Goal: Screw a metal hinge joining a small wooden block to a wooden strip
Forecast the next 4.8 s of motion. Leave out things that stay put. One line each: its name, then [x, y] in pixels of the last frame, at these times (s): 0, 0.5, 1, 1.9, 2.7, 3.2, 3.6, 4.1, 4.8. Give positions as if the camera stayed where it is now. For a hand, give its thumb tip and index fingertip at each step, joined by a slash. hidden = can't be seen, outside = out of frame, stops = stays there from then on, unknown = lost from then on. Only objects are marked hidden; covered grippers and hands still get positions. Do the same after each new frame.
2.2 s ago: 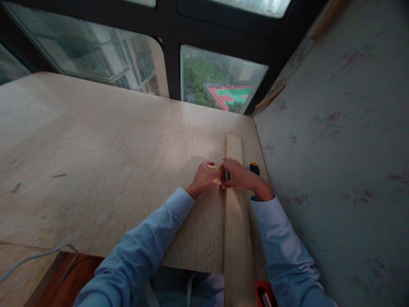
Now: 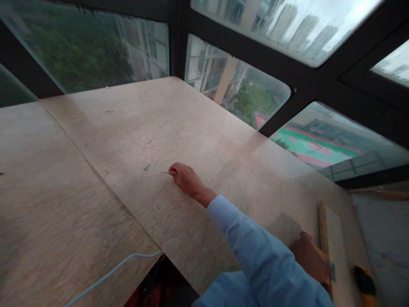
black and yellow screwdriver: [366, 288] [366, 288] [366, 288] [366, 288] [366, 288] [366, 288] [366, 288] [372, 284] outside
small metal screw: [166, 172] [230, 196] [351, 260] [352, 266] [345, 262] [339, 260] stops
right hand: [171, 173]/[170, 175] [225, 194]/[222, 191] [339, 257]/[336, 251] [351, 266]/[340, 257] [351, 265]/[338, 256] [343, 263]/[336, 259] [371, 273]/[359, 266] [363, 284]/[360, 280] outside

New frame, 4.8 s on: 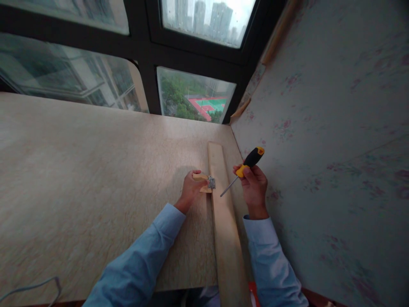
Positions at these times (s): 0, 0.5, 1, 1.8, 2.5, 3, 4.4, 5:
black and yellow screwdriver: [246, 166] [236, 150] [231, 153] [230, 153] [233, 152] [230, 152] [230, 156] [232, 158]
right hand: [244, 169]/[245, 164] [234, 156]/[236, 148] [227, 161]/[233, 151] [227, 160]/[233, 152] [230, 158]/[236, 151] [227, 159]/[233, 151] [223, 159]/[228, 151] [217, 163]/[229, 151]

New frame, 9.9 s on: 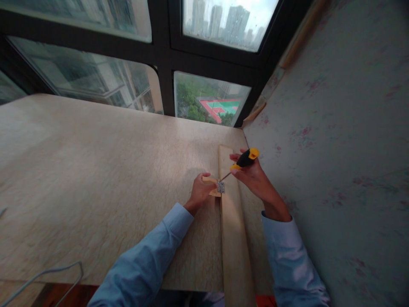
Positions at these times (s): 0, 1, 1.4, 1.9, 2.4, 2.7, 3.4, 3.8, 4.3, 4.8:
right hand: [232, 168]/[239, 151] [229, 167]/[241, 152] [228, 169]/[236, 158] [232, 172]/[236, 158] [232, 168]/[238, 157] [238, 165]/[244, 157] [238, 165]/[246, 159] [231, 167]/[238, 160] [230, 168]/[236, 162] [233, 168]/[236, 155]

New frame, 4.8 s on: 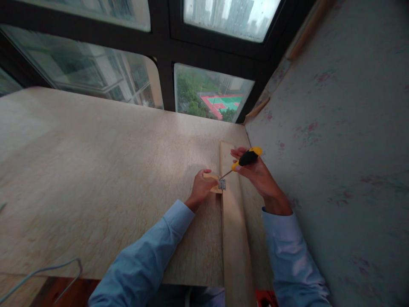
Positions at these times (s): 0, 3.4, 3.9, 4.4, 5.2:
black and yellow screwdriver: [243, 161] [246, 178] stops
small metal screw: [3, 207] [3, 207] [63, 210] [183, 178] [221, 190]
right hand: [235, 165]/[238, 152] [27, 214]/[24, 215] [91, 208]/[88, 208] [191, 178]/[190, 173] [226, 190]/[219, 190]

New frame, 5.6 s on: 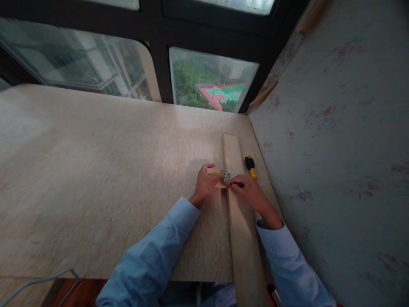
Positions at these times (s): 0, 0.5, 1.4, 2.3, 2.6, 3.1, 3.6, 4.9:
small metal screw: [228, 185] [229, 181] [226, 170] [229, 170] [229, 176] [226, 180] stops
right hand: [233, 184]/[226, 186] [231, 179]/[231, 183] [230, 171]/[226, 169] [234, 171]/[228, 166] [230, 179]/[229, 177] [227, 180]/[225, 181] [231, 180]/[224, 181] [259, 167]/[252, 163]

